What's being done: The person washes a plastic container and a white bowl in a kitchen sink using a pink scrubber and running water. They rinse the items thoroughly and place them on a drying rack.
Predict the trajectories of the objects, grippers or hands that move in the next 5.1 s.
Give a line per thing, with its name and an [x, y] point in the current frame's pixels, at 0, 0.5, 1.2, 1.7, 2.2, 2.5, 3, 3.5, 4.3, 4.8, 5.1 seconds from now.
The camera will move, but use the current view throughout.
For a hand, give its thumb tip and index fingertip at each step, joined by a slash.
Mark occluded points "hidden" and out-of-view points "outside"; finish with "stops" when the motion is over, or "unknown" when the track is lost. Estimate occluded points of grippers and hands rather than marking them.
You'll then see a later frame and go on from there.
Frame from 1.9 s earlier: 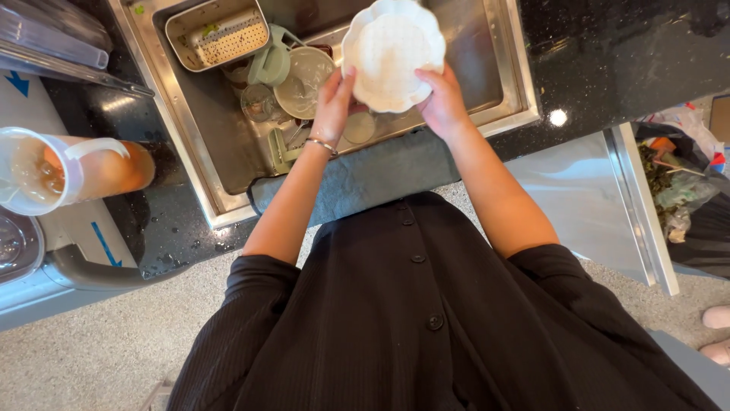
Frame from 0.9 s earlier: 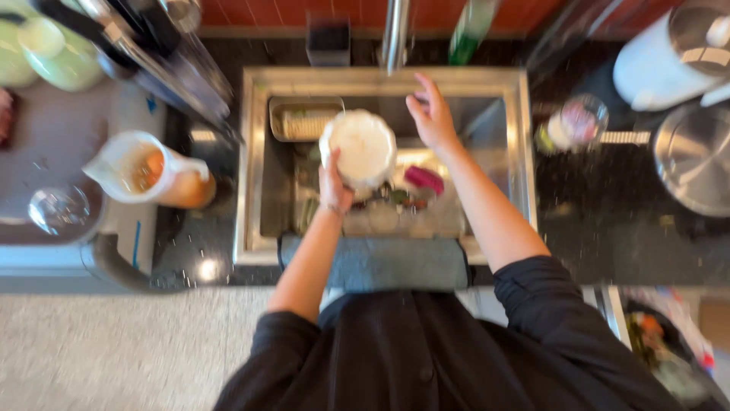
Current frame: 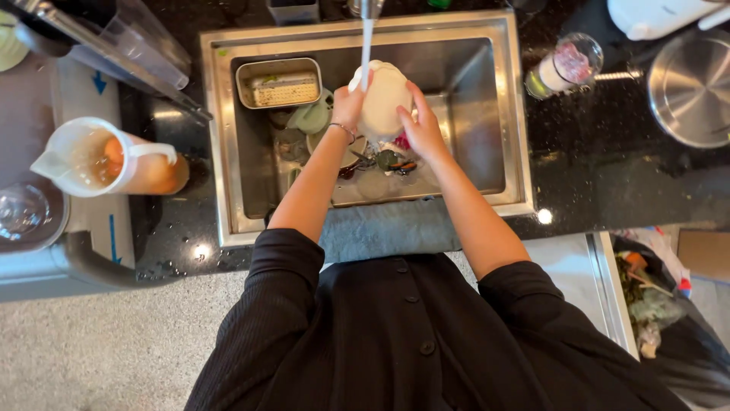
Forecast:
white scalloped bowl: [382, 99] [375, 109] [477, 121] [444, 124] [411, 156] [361, 197] [358, 202] [366, 188] [400, 163] [456, 150] [489, 166]
pink mesh scrubber: [573, 63] [573, 63] [588, 61] [614, 45] [426, 163] [365, 206] [373, 241] [385, 222] [445, 171] [483, 139] [516, 127]
left hand: [367, 75]/[371, 85] [370, 104]/[365, 100] [470, 135]/[470, 114] [445, 124]/[430, 109] [410, 157]/[393, 150] [357, 203]/[344, 199] [353, 209]/[344, 201] [368, 196]/[359, 186] [385, 173]/[380, 162] [445, 152]/[446, 142] [484, 151]/[479, 145]
right hand: [398, 107]/[406, 83] [408, 136]/[404, 122] [577, 57]/[587, 69] [591, 55]/[607, 53] [424, 164]/[421, 150] [374, 231]/[358, 208] [389, 264]/[366, 236] [389, 236]/[377, 208] [404, 205]/[394, 170] [479, 159]/[491, 129] [529, 135]/[518, 121]

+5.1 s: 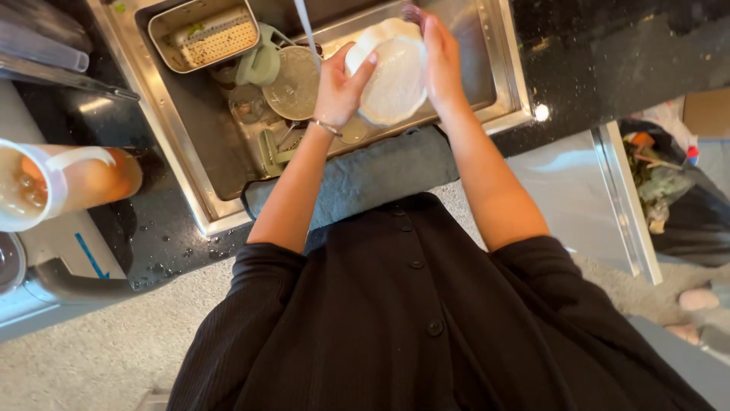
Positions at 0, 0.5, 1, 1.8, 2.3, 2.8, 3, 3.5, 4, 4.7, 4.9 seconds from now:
white scalloped bowl: [388, 72] [390, 45] [386, 41] [414, 64] [392, 53] [397, 54] [427, 41] [412, 44] [405, 82] [396, 32] [391, 47]
pink mesh scrubber: [413, 15] [448, 38] [431, 55] [423, 71] [417, 81] [413, 47] [404, 48] [383, 49] [403, 41] [431, 36] [432, 21]
left hand: [374, 54]/[373, 48] [374, 11]/[368, 9] [347, 21]/[357, 33] [404, 35]/[390, 39] [351, 13]/[374, 27] [369, 43]/[390, 37] [370, 45]/[393, 23] [349, 41]/[383, 31] [389, 62]/[393, 53] [366, 32]/[366, 21] [369, 17]/[375, 18]
right hand: [428, 22]/[414, 6] [462, 10]/[430, 12] [440, 47]/[425, 33] [442, 22]/[438, 31] [402, 78]/[417, 69] [399, 65]/[409, 25] [386, 70]/[382, 19] [386, 82]/[376, 51] [410, 49]/[398, 14] [433, 28]/[432, 13] [437, 16]/outside

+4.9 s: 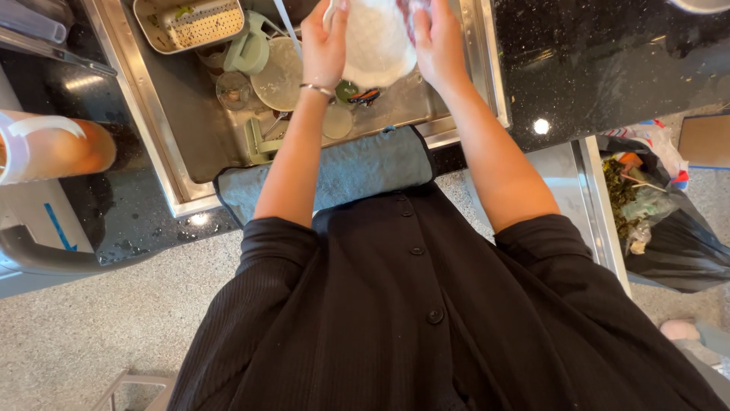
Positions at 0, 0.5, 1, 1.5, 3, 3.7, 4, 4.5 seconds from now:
white scalloped bowl: [372, 40] [367, 29] [370, 25] [369, 31] [381, 60] [377, 75] [386, 46] [383, 49]
pink mesh scrubber: [415, 16] [411, 27] [409, 27] [411, 11] [414, 30] [397, 31] [430, 15] [428, 12]
left hand: [349, 7]/[357, 9] [349, 31]/[355, 25] [338, 32]/[340, 23] [340, 27]/[344, 22] [345, 35]/[348, 43] [373, 41]/[374, 30] [359, 36]/[358, 30] [363, 33]/[361, 34]
right hand: [420, 11]/outside [412, 21]/[412, 10] [405, 26]/[398, 27] [404, 17]/[399, 17] [405, 27]/[411, 12] [398, 42]/[402, 25] [416, 18]/[417, 14] [405, 17]/outside

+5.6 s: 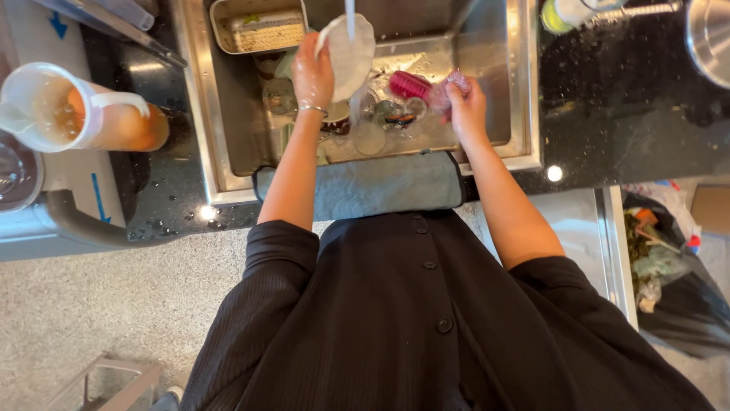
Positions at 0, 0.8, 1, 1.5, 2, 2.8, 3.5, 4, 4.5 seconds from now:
white scalloped bowl: [346, 57] [419, 68] [395, 62] [351, 70] [339, 68] [370, 57] [379, 53] [393, 48] [311, 34]
pink mesh scrubber: [449, 90] [548, 22] outside stops
left hand: [325, 43]/[325, 39] [394, 59]/[391, 61] [370, 46]/[369, 47] [333, 77]/[333, 74] [300, 58]/[333, 56] [355, 48]/[354, 49] [356, 12]/[353, 33] [375, 24]/[371, 41] [308, 52]/[311, 55]
right hand: [452, 82]/[449, 81] [628, 16]/[629, 13] [541, 39]/[534, 42] [353, 38]/[355, 40] [356, 74]/[346, 57] [393, 30]/[393, 35] [383, 58]/[387, 44] [406, 63]/[413, 27] [304, 2]/outside

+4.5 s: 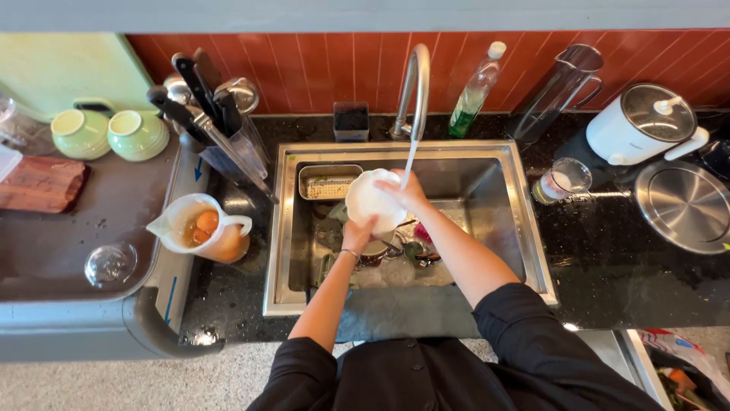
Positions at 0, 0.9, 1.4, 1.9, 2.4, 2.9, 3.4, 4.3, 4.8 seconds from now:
white scalloped bowl: [376, 201] [418, 197] [412, 223] [481, 251] [490, 256] [500, 255] [495, 253] [457, 232] [500, 265]
left hand: [373, 213]/[373, 213] [407, 187]/[402, 195] [398, 217]/[402, 217] [461, 251]/[470, 251] [467, 252]/[473, 254] [485, 258]/[491, 252] [477, 258]/[481, 247] [447, 228]/[445, 220] [481, 265]/[485, 259]
right hand: [375, 182]/[391, 171] [438, 192]/[435, 190] [428, 216]/[431, 210] [503, 258]/[513, 244] [515, 266]/[524, 251] [521, 263]/[529, 248] [542, 264]/[525, 255] [502, 273]/[500, 267] [530, 273]/[533, 263]

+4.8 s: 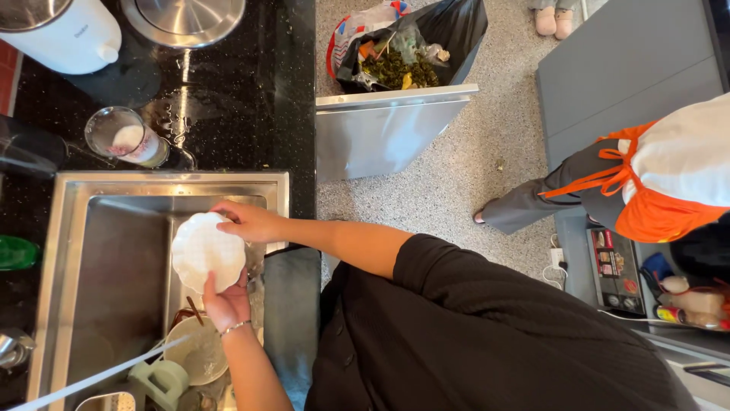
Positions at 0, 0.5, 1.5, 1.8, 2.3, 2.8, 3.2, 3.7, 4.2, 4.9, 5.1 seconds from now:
white scalloped bowl: [208, 252] [178, 279] [150, 362] [165, 366] [169, 410] [116, 299] [92, 288] [111, 320] [101, 287] [71, 364] [79, 310]
left hand: [206, 274]/[203, 258] [155, 299]/[159, 291] [139, 397]/[131, 389] [157, 401]/[163, 391] outside [62, 311]/[58, 316] [57, 311]/[49, 297] [103, 346]/[99, 333] [62, 298]/[65, 313] [48, 408]/[69, 392] [40, 341]/[70, 326]
right hand: [218, 228]/[208, 214] [223, 246]/[217, 244] [87, 343]/[60, 353] [91, 332]/[119, 323] [76, 377]/[96, 370] [101, 285]/[105, 285] [78, 271]/[76, 267] [98, 297]/[71, 285] [114, 249]/[111, 254] [21, 349]/[33, 356] [81, 314]/[68, 310]

